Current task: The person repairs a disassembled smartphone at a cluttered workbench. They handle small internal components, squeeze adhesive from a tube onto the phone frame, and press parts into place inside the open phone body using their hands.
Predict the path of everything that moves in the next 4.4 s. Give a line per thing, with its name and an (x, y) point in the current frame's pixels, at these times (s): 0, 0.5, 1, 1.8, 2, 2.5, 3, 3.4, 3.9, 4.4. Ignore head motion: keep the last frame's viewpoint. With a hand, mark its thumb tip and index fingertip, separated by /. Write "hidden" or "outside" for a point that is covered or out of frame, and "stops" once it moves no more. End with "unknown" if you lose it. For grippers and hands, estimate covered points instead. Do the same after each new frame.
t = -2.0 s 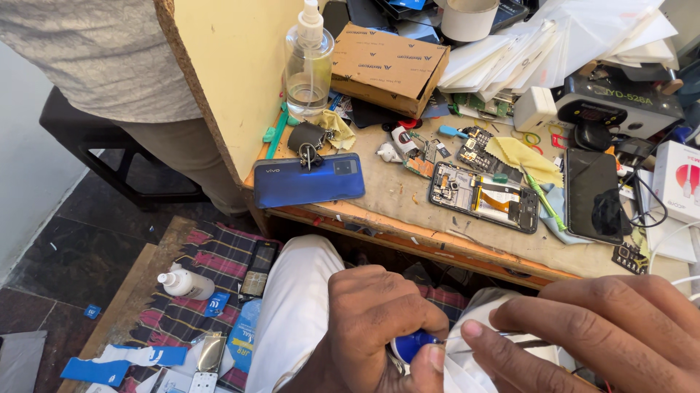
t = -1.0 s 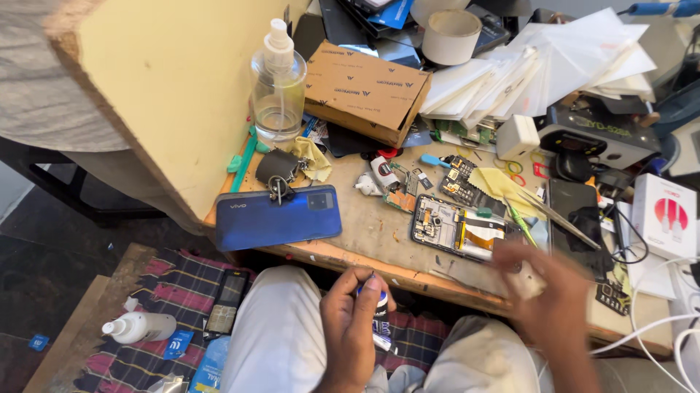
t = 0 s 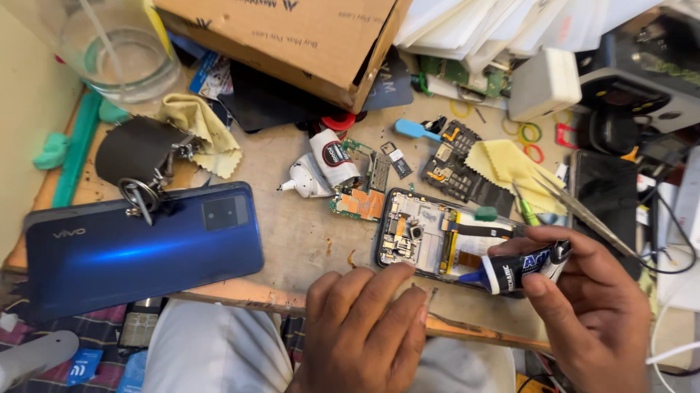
black adhesive tube with blue nozzle: (521, 269) (511, 273) (507, 274) (504, 274) (504, 282) (533, 288) (512, 260) (279, 191) (253, 178) (253, 178)
left hand: (420, 313)/(414, 294) (425, 322)/(420, 303) (426, 324)/(422, 305) (428, 322)/(422, 305) (428, 323)/(422, 305) (422, 317)/(418, 305) (423, 328)/(419, 317) (256, 264)/(238, 235) (294, 236)/(266, 205) (295, 256)/(289, 236)
right hand: (530, 280)/(541, 232) (512, 289)/(524, 232) (509, 293)/(514, 237) (495, 291)/(509, 238) (498, 302)/(508, 248) (507, 276)/(486, 227) (488, 259)/(474, 214) (293, 232)/(314, 171) (407, 242)/(413, 213) (356, 249)/(359, 233)

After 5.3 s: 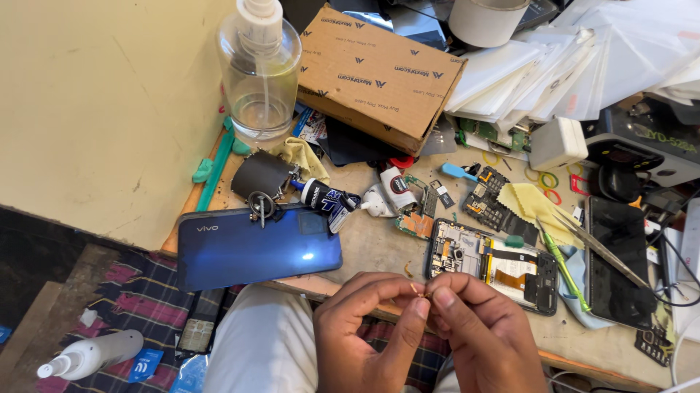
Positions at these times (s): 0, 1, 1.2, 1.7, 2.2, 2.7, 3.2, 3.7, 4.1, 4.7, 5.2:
small brown-orange flex cable piece: (419, 290) (370, 283) (373, 285) (379, 278) (378, 260) (378, 258) (378, 258) (378, 258) (376, 257) (380, 264) (445, 344)
small curved orange flex strip: (408, 269) (408, 269) (408, 269) (408, 270) (439, 312) (470, 360) (473, 384) (425, 291) (400, 252) stops
left hand: (420, 305)/(418, 291) (366, 292)/(366, 285) (367, 293)/(367, 289) (374, 287)/(369, 279) (381, 280)/(376, 271) (466, 375)/(449, 353) (460, 391)/(460, 389) (393, 313)/(382, 301) (379, 269)/(368, 252) (374, 278)/(371, 262) (423, 349)/(429, 341)
right hand: (447, 296)/(431, 291) (434, 297)/(437, 280) (417, 295)/(422, 281) (414, 295)/(418, 283) (443, 317)/(452, 311) (481, 381)/(478, 366) (469, 378)/(471, 375) (434, 297)/(443, 293) (437, 272)/(430, 251) (443, 311)/(440, 292) (437, 330)/(452, 306)

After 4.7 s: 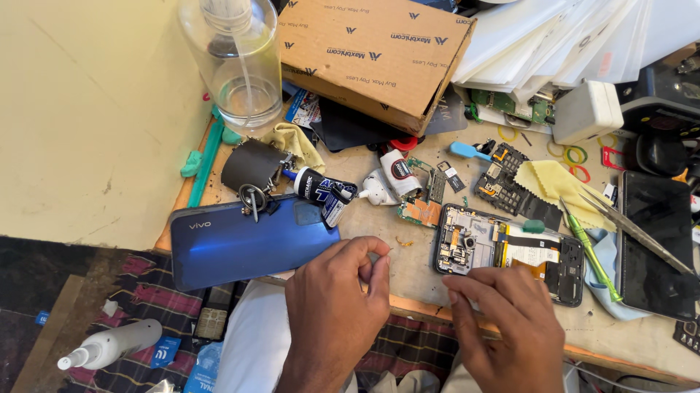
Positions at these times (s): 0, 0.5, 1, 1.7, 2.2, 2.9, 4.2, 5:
small brown-orange flex cable piece: (389, 250) (457, 336) outside (481, 384) outside (486, 390) outside outside
left hand: (385, 265)/(381, 248) (433, 340)/(439, 334) outside outside/(458, 363) outside/(470, 374) (471, 384)/(469, 360) (471, 387)/(474, 366) outside/(478, 375)
right hand: (458, 297)/(454, 277) (450, 318)/(466, 294) (464, 378)/(480, 359) (469, 373)/(493, 360) (473, 387)/(497, 371) (475, 381)/(502, 371) (481, 382)/(504, 383) (483, 387)/(511, 392)

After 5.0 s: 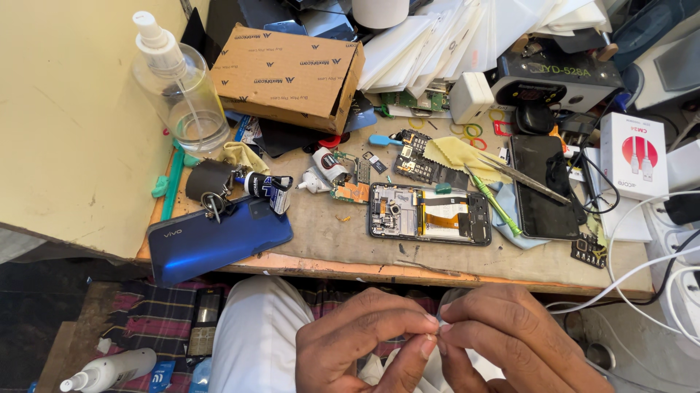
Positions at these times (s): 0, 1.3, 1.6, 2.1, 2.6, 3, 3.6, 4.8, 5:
black adhesive tube with blue nozzle: (266, 188) (266, 188) (266, 188) (266, 188) (266, 188) (266, 188) (266, 188) (512, 282) (518, 293)
small brown-orange flex cable piece: (435, 334) (396, 291) (398, 294) (394, 292) (396, 284) (387, 275) (374, 267) (392, 301) (408, 309)
left hand: (431, 338)/(427, 318) (391, 298)/(390, 285) (392, 300)/(391, 287) (387, 295)/(387, 285) (391, 290)/(389, 278) (383, 281)/(382, 269) (369, 273)/(369, 261) (380, 302)/(375, 288) (396, 315)/(391, 300)
right hand: (438, 332)/(454, 325) (468, 226)/(462, 216) (476, 228)/(470, 216) (496, 180)/(494, 170) (478, 196)/(478, 188) (405, 182)/(402, 170) (353, 173)/(366, 155) (529, 257)/(530, 220) (533, 266)/(539, 224)

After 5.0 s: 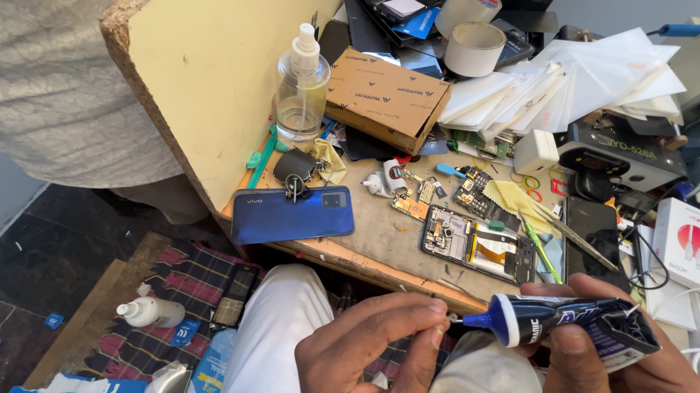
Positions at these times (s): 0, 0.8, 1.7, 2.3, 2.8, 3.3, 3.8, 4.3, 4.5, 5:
black adhesive tube with blue nozzle: (563, 323) (562, 332) (555, 340) (560, 347) (554, 344) (551, 334) (584, 331) (522, 269) (521, 276) (518, 296)
small brown-orange flex cable piece: (446, 320) (449, 323) (446, 321) (450, 325) (448, 326) (448, 327) (448, 329) (433, 320) (413, 305) (427, 310)
left hand: (433, 323)/(432, 307) (438, 321)/(439, 309) (433, 325)/(436, 313) (437, 328)/(439, 318) (433, 330)/(435, 320) (432, 329)/(438, 320) (433, 327)/(440, 320) (422, 323)/(427, 312) (408, 311)/(412, 301) (418, 312)/(422, 304)
right hand: (566, 320)/(577, 284) (561, 328)/(579, 289) (552, 340)/(573, 304) (564, 350)/(577, 311) (556, 346)/(570, 303) (552, 325)/(569, 291) (586, 317)/(599, 286) (530, 266)/(527, 245) (526, 271)/(522, 245) (519, 286)/(534, 261)

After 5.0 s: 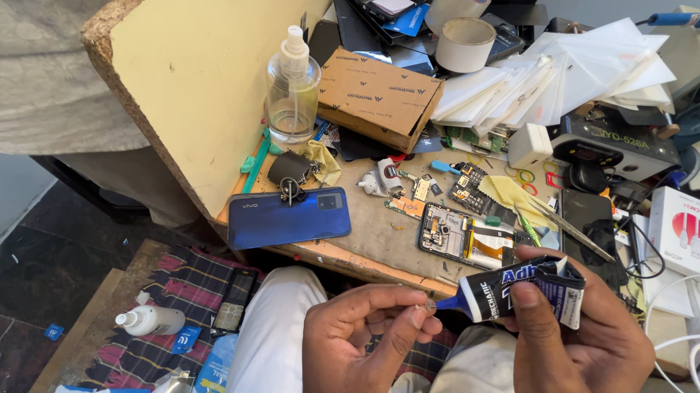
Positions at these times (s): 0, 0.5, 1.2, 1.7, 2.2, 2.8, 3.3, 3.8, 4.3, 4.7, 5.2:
black adhesive tube with blue nozzle: (516, 291) (522, 298) (371, 192) (349, 218) (358, 216) (365, 216) stops
small brown-orange flex cable piece: (428, 308) (433, 312) (369, 306) (335, 292) (325, 288) (372, 304) (416, 307) (433, 321) (474, 354) (480, 369) (479, 370)
left hand: (418, 310)/(423, 301) (421, 316)/(426, 305) (356, 309)/(360, 294) (325, 296)/(327, 284) (315, 295)/(318, 281) (360, 305)/(362, 292) (406, 312)/(410, 301) (422, 326)/(424, 315) (466, 360)/(464, 337) (473, 370)/(473, 348) (475, 373)/(476, 351)
right hand: (517, 281)/(532, 255) (524, 283)/(543, 260) (368, 201)/(372, 174) (345, 257)/(338, 213) (338, 270)/(337, 226) (486, 270)/(486, 259) (492, 264)/(499, 262) (505, 298)/(503, 295) (500, 376)/(512, 353) (502, 382)/(521, 371) (497, 385)/(517, 375)

